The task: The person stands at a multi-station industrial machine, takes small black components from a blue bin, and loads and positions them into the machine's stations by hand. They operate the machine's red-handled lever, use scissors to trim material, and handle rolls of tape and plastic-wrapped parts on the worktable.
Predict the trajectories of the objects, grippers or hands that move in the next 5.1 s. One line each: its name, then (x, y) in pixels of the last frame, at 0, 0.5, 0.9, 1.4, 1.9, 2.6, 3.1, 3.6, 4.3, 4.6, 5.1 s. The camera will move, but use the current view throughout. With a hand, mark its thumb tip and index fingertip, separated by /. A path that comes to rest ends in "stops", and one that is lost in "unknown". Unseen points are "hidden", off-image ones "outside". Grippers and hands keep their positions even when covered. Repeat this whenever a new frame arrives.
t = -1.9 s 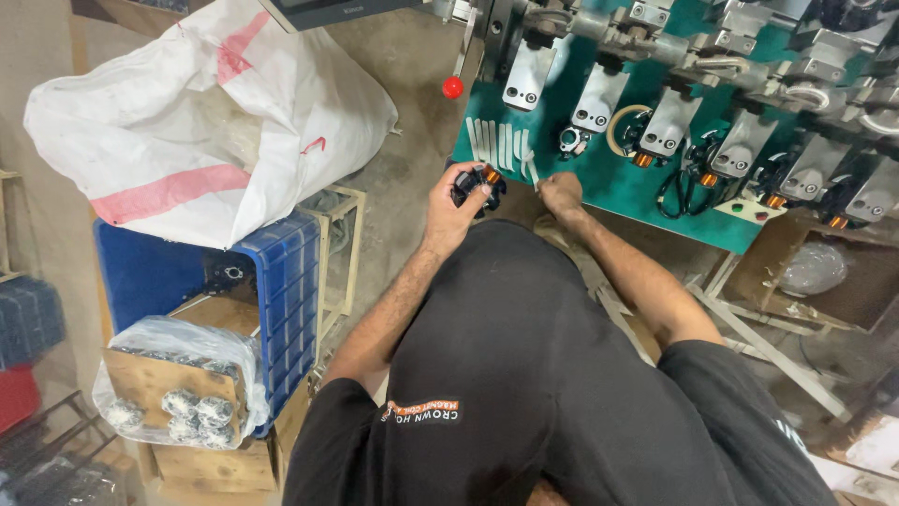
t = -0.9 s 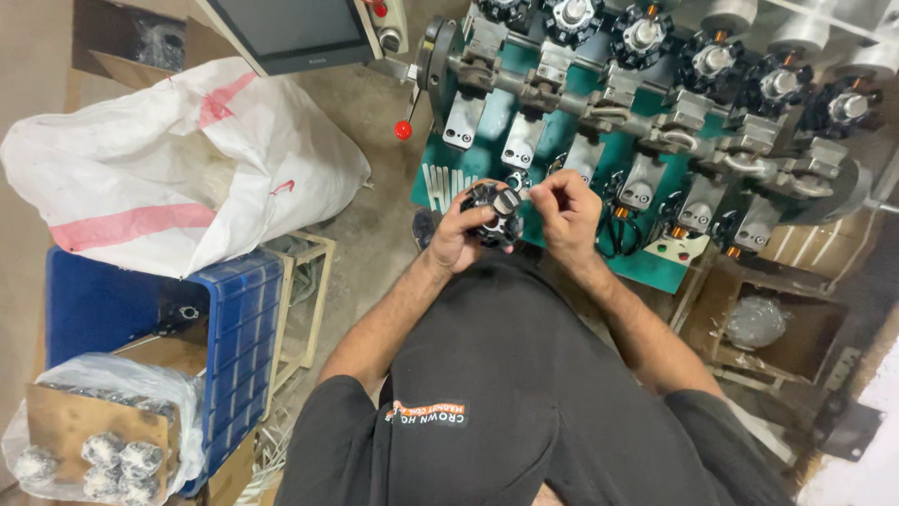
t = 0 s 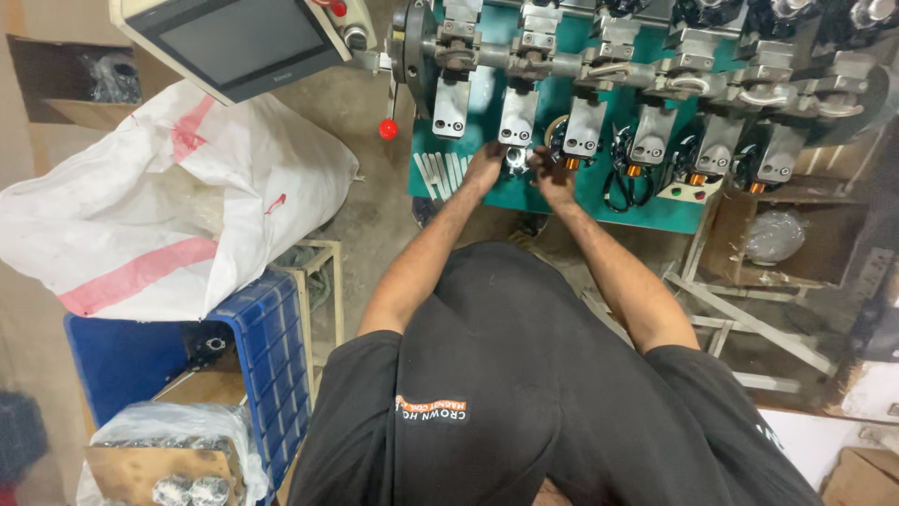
black stator with copper coil: (569, 145) (575, 150) (551, 173) (491, 185) (493, 193) (441, 195) (423, 231) (443, 232) (498, 231) (502, 225) (502, 204)
white tape strip: (476, 176) (476, 176) (476, 176) (476, 176) (476, 176) (476, 176) (473, 179) (479, 180) (505, 189) (509, 198) hidden
left hand: (519, 129)/(519, 129) (564, 96)/(578, 98) (561, 155)/(543, 134) (497, 172)/(491, 166) (481, 162)/(489, 157) (444, 187)/(444, 184) (433, 224)/(433, 220) (453, 223)/(449, 217) (485, 209)/(503, 192) (502, 213)/(502, 172) (509, 199)/(503, 178)
right hand: (560, 131)/(525, 130) (605, 126)/(564, 138) (569, 131)/(536, 156) (534, 192)/(530, 191) (523, 182)/(523, 177) (495, 186)/(492, 202) (469, 190)/(467, 197) (478, 185)/(481, 194) (522, 195)/(527, 191) (527, 214)/(527, 185) (514, 199)/(517, 193)

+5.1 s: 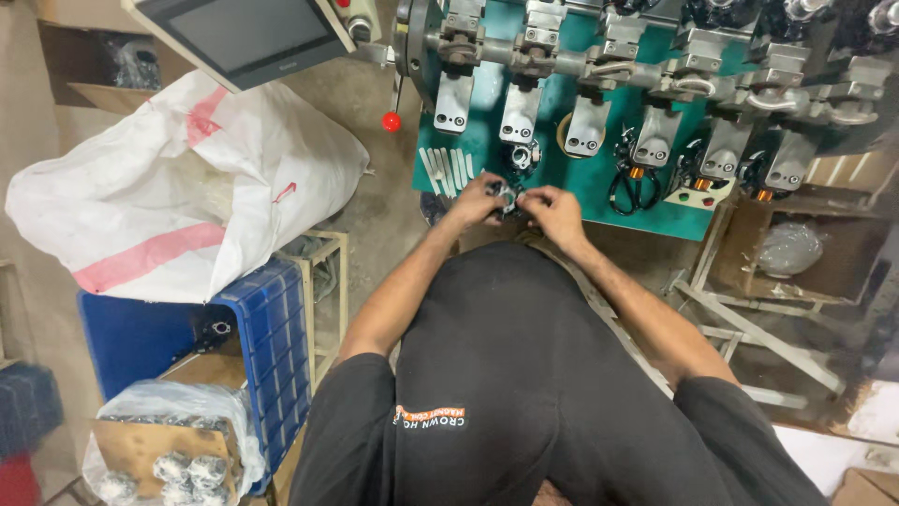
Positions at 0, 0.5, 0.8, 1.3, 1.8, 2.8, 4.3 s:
black stator with copper coil: (521, 156) (530, 180) (607, 253) outside outside hidden hidden
black stator with copper coil: (504, 201) (543, 164) (625, 249) outside outside hidden hidden
black stator with copper coil: (639, 155) (639, 155) (639, 155) (640, 157) (624, 151) (589, 196) (423, 189)
black stator with copper coil: hidden (529, 194) (607, 261) (746, 500) outside hidden hidden
left hand: (514, 197)/(509, 176) (546, 152)/(534, 146) (565, 199)/(560, 185) (590, 126)/(608, 128) (584, 88)/(611, 97) (576, 202)/(589, 177) (424, 179)/(424, 175)
right hand: (519, 198)/(523, 192) (531, 145)/(545, 171) (614, 234)/(601, 238) (742, 503)/outside (649, 229)/(634, 229) (600, 164)/(575, 179) (491, 174)/(480, 196)

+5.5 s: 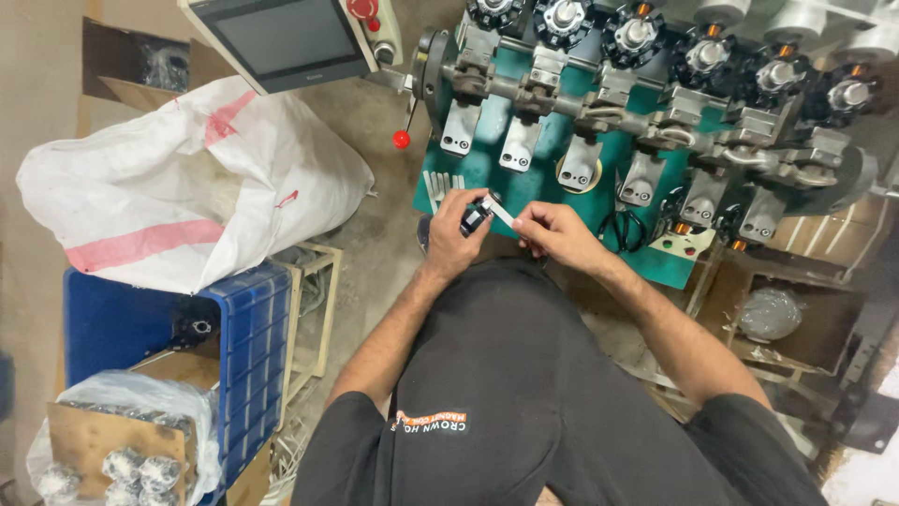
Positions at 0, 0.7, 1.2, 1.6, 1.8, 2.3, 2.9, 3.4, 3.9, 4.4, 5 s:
black stator with copper coil: (475, 215) (516, 210) (514, 261) (522, 216) (528, 204) (522, 197) stops
black stator with copper coil: (685, 212) (685, 212) (685, 212) (685, 212) (685, 212) (683, 226) (578, 234) (514, 213) (501, 198) (407, 226) (437, 218)
white tape strip: (500, 212) (530, 205) hidden hidden hidden hidden hidden hidden hidden hidden hidden
white tape strip: (463, 197) (463, 197) (463, 197) (463, 197) (463, 197) (463, 197) (463, 197) (463, 197) (463, 197) (463, 197) (474, 217)
left hand: (488, 219)/(482, 192) (524, 221)/(523, 191) (517, 255)/(537, 228) (536, 208)/(537, 188) (544, 194)/(540, 175) (671, 175)/(674, 174) (571, 239)/(575, 219) (516, 200)/(508, 183) (508, 190)/(506, 186) (413, 221)/(415, 220) (457, 225)/(444, 194)
right hand: (519, 225)/(520, 235) (540, 225)/(546, 197) (534, 263)/(533, 251) (535, 204)/(543, 198) (571, 227)/(565, 225) (713, 205)/(666, 217) (586, 210)/(567, 225) (542, 205)/(540, 198) (515, 233)/(514, 226) (461, 209)/(457, 221) (492, 228)/(501, 236)

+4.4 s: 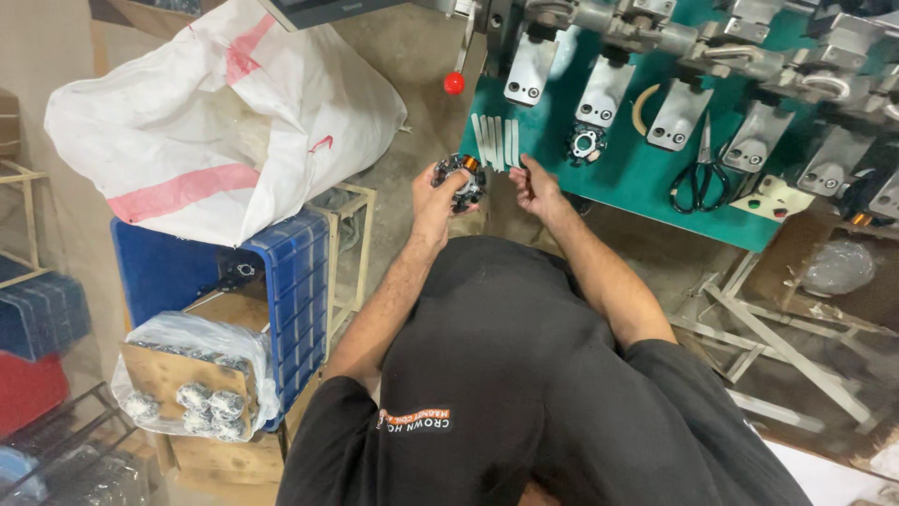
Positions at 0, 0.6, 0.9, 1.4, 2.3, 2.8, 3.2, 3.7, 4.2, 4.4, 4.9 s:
black stator with copper coil: (458, 181) (504, 180) (561, 169) (597, 182) (573, 167) (594, 138) stops
black stator with copper coil: (865, 201) (865, 201) (865, 201) (865, 201) (865, 201) (865, 201) (868, 205) (726, 230) (646, 208) (622, 183) (619, 177)
white tape strip: (515, 143) (535, 171) (621, 148) (615, 165) hidden hidden hidden hidden hidden hidden hidden
left hand: (463, 172)/(463, 169) (518, 183)/(506, 148) (562, 182)/(561, 134) (600, 172)/(611, 143) (583, 163)/(580, 140) (653, 170)/(658, 142) (856, 147)/(836, 129) (718, 243)/(746, 208) (639, 162)/(646, 177) (606, 138)/(622, 150) (602, 134)/(623, 148)
right hand: (512, 152)/(507, 166) (557, 185)/(565, 193) (634, 150)/(630, 158) (644, 179)/(647, 184) (582, 173)/(589, 164) (722, 218)/(714, 210) outside/(856, 181) (700, 185)/(697, 215) (657, 167)/(652, 157) (656, 181)/(653, 169) (638, 170)/(636, 157)

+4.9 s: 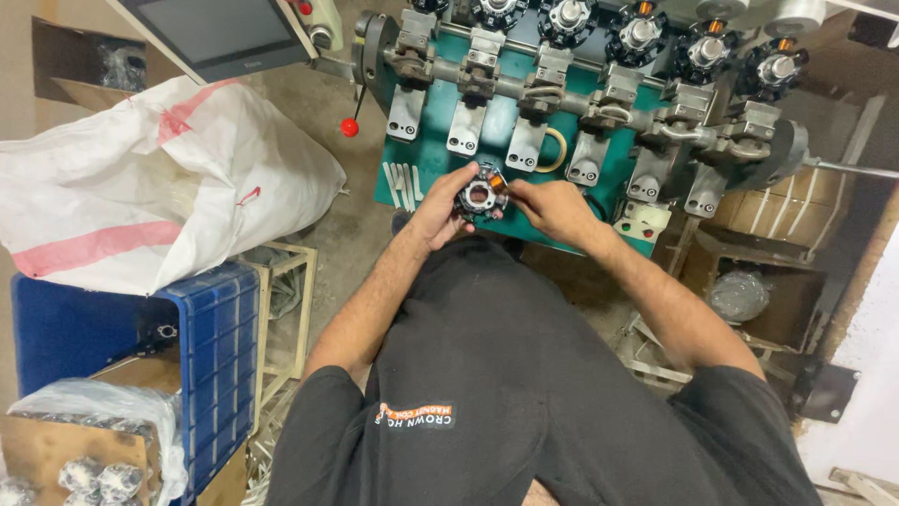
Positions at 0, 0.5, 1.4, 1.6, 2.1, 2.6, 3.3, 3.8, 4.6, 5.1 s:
black stator with copper coil: hidden hidden hidden hidden hidden hidden hidden hidden (498, 226) (693, 457)
black stator with copper coil: (484, 180) (484, 180) (484, 180) (484, 180) (484, 180) (484, 180) (484, 180) (491, 195) (500, 217) (708, 462)
black stator with copper coil: (480, 195) (484, 198) (407, 171) (372, 184) (391, 203) (462, 192) (476, 218) (486, 178) (505, 203) (728, 466)
white tape strip: (416, 183) (416, 183) (416, 183) (416, 183) (411, 184) (479, 183) hidden hidden hidden hidden
left hand: (474, 167)/(496, 181) (476, 165)/(495, 181) (422, 172)/(420, 162) (386, 186)/(383, 183) (409, 229)/(404, 194) (456, 195)/(475, 180) (482, 223)/(486, 210) (501, 168)/(498, 144) (499, 202)/(500, 191) (461, 196)/(463, 196)
right hand: (510, 197)/(508, 188) (512, 183)/(499, 170) (445, 218)/(447, 226) (425, 197)/(423, 210) (437, 200)/(442, 211) (495, 181)/(503, 184) (486, 224)/(493, 216) (479, 180)/(478, 191) (504, 199)/(504, 196) (730, 457)/(711, 444)

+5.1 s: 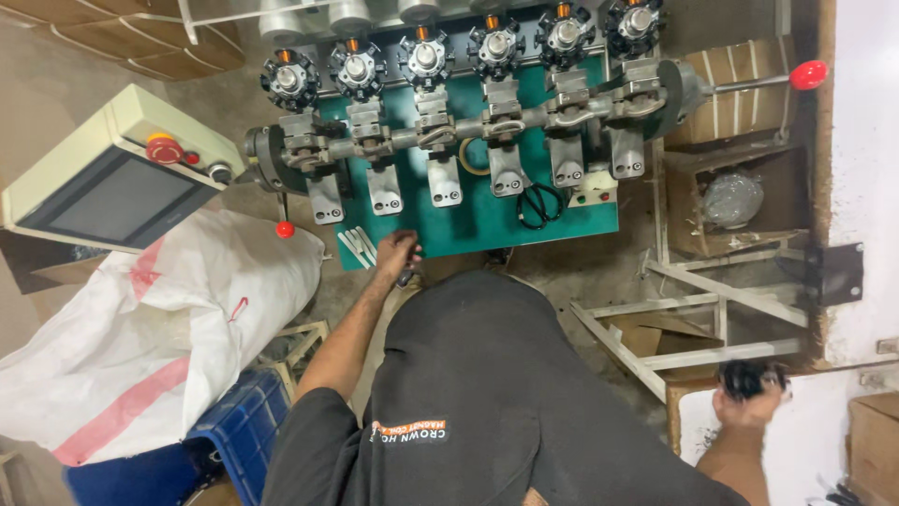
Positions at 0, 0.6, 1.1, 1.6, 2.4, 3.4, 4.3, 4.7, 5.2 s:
black stator with copper coil: (736, 381) (762, 440) hidden hidden hidden hidden hidden hidden hidden
black stator with copper coil: (751, 379) (773, 445) hidden hidden hidden hidden hidden hidden hidden
black stator with copper coil: (768, 379) (785, 449) hidden hidden hidden hidden hidden hidden hidden
left hand: (417, 231)/(420, 229) (381, 255)/(379, 253) (360, 266)/(358, 259) (376, 260)/(365, 241) (395, 286)/(385, 270) outside/(271, 505) (255, 449)/(239, 450) (195, 468)/(191, 479) (202, 440)/(197, 448)
right hand: (770, 367)/(749, 360) (761, 423)/(749, 425) (596, 250)/(595, 251) (562, 245)/(558, 246) (562, 283)/(558, 286) (304, 353)/(309, 351) (235, 451)/(235, 444) (200, 443)/(205, 435) (184, 429)/(192, 419)

